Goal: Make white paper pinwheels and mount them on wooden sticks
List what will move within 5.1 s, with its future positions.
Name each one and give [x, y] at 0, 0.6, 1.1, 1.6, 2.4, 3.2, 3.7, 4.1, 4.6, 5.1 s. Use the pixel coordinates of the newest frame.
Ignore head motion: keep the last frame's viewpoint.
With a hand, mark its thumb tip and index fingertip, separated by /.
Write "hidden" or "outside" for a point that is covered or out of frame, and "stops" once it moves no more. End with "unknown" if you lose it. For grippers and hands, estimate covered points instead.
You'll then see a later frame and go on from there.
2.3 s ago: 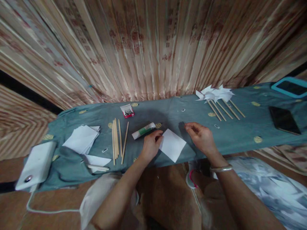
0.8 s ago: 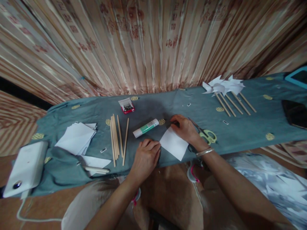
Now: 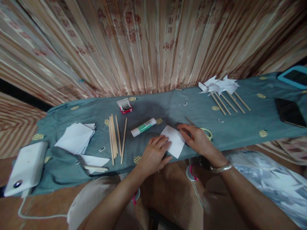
left hand: [171, 158]/[172, 144] [169, 149]/[172, 146] [165, 147]/[168, 139] [173, 162]/[175, 149] [173, 160]/[174, 146] [173, 161]/[174, 146] [172, 161]/[174, 146] [171, 159]/[173, 146] [160, 159]/[161, 150] [162, 152]/[163, 140]
right hand: [182, 132]/[176, 128] [185, 150]/[179, 146] [179, 140]/[178, 142] [177, 138]/[177, 140] unknown

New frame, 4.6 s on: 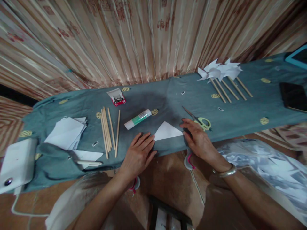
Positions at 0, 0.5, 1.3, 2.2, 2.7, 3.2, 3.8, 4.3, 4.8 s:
white paper square: [167, 132] [165, 132] [169, 130] [168, 138] [165, 135] [167, 133] stops
left hand: [155, 151]/[157, 142] [157, 144]/[157, 132] [167, 141]/[173, 134] [162, 149]/[164, 145] [158, 140]/[160, 140] [165, 149]/[170, 137] [168, 152]/[170, 138] [168, 153]/[170, 138] [169, 155]/[170, 138]
right hand: [185, 133]/[179, 127] [175, 130]/[174, 123] [171, 139]/[168, 138] [178, 143]/[174, 143] [176, 136]/[175, 139] [176, 135]/[177, 138] [176, 134]/[178, 138] [175, 134]/[178, 137] [172, 136]/[176, 133]

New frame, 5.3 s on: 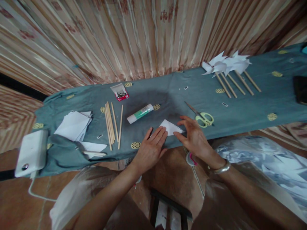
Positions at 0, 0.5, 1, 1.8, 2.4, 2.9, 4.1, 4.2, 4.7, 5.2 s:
white paper square: [170, 128] [168, 129] [166, 130] [163, 128] [152, 111] [159, 108] [141, 105] [143, 105] [147, 105] [147, 105]
green-handled scissors: [201, 116] [201, 116] [201, 116] [201, 116] [198, 116] [199, 117] [168, 134] [169, 133] stops
left hand: [166, 148]/[167, 133] [151, 149]/[153, 138] [153, 141]/[153, 130] [159, 130]/[158, 125] [147, 113]/[143, 122] [152, 109]/[151, 116] [136, 108]/[135, 117] [137, 108]/[136, 118] [142, 108]/[141, 116] [142, 108]/[141, 116]
right hand: [175, 131]/[177, 125] [185, 130]/[182, 127] [176, 133]/[175, 128] [176, 131]/[172, 132] [200, 116]/[200, 113] [204, 121]/[203, 119] [170, 143]/[158, 135] [170, 143]/[159, 135] [173, 141]/[162, 134] [171, 142]/[162, 135]

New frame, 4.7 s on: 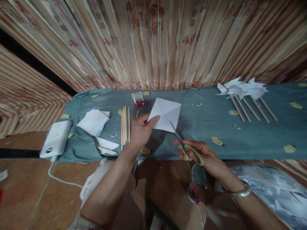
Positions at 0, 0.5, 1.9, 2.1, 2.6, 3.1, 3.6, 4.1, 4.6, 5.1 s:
white paper square: [165, 115] [165, 115] [164, 116] [164, 116] [163, 116] [166, 119] [167, 119] stops
left hand: [160, 117]/[157, 123] [160, 117]/[157, 124] [159, 118]/[156, 125] [160, 118]/[157, 124] [160, 118]/[157, 124] [162, 120]/[158, 126] stops
right hand: [186, 153]/[175, 144] [184, 153]/[174, 145] [183, 153]/[174, 147] [182, 154]/[174, 146] [180, 154]/[175, 146] stops

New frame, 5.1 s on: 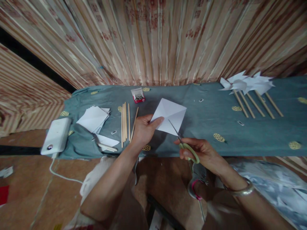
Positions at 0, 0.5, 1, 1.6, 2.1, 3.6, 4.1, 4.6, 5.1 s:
white paper square: [169, 116] [169, 120] [185, 141] [172, 121] [163, 117] [165, 111] stops
green-handled scissors: [182, 142] [202, 129] [198, 130] [191, 119] [188, 126] [176, 141] stops
left hand: [164, 118]/[161, 123] [165, 122]/[162, 126] [181, 138]/[175, 140] [182, 128]/[176, 123] [169, 123]/[165, 119] [168, 116]/[166, 120] [167, 116]/[165, 120] [166, 119]/[165, 121] [166, 119]/[164, 122]
right hand: [180, 153]/[175, 145] [193, 136]/[191, 130] [189, 141]/[190, 129] [178, 123]/[182, 116] [178, 130]/[177, 125] [169, 149]/[170, 146] stops

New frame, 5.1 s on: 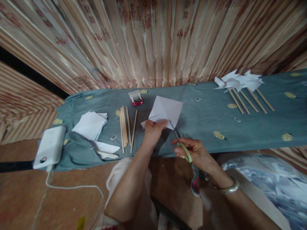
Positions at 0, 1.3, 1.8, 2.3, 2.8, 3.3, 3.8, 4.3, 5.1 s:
white paper square: [166, 113] [171, 115] [171, 115] [171, 115] [171, 116] [171, 116] [167, 113] [177, 118] [186, 127]
green-handled scissors: [179, 142] [179, 140] [180, 140] [179, 140] [179, 140] [179, 140] [189, 145] [212, 130] [210, 125]
left hand: [168, 121]/[165, 123] [172, 124]/[168, 126] [173, 124]/[169, 125] [173, 125]/[169, 125] [172, 124]/[169, 125] [173, 124]/[170, 123] [168, 121]/[165, 121] [175, 127]/[174, 124] [185, 131]/[181, 131]
right hand: [173, 150]/[172, 147] [173, 148]/[173, 145] [173, 147]/[172, 145] [173, 146]/[173, 145] [173, 146]/[173, 145] [173, 148]/[174, 146] [183, 150]/[181, 149] [202, 131]/[199, 129] [196, 132]/[198, 124]

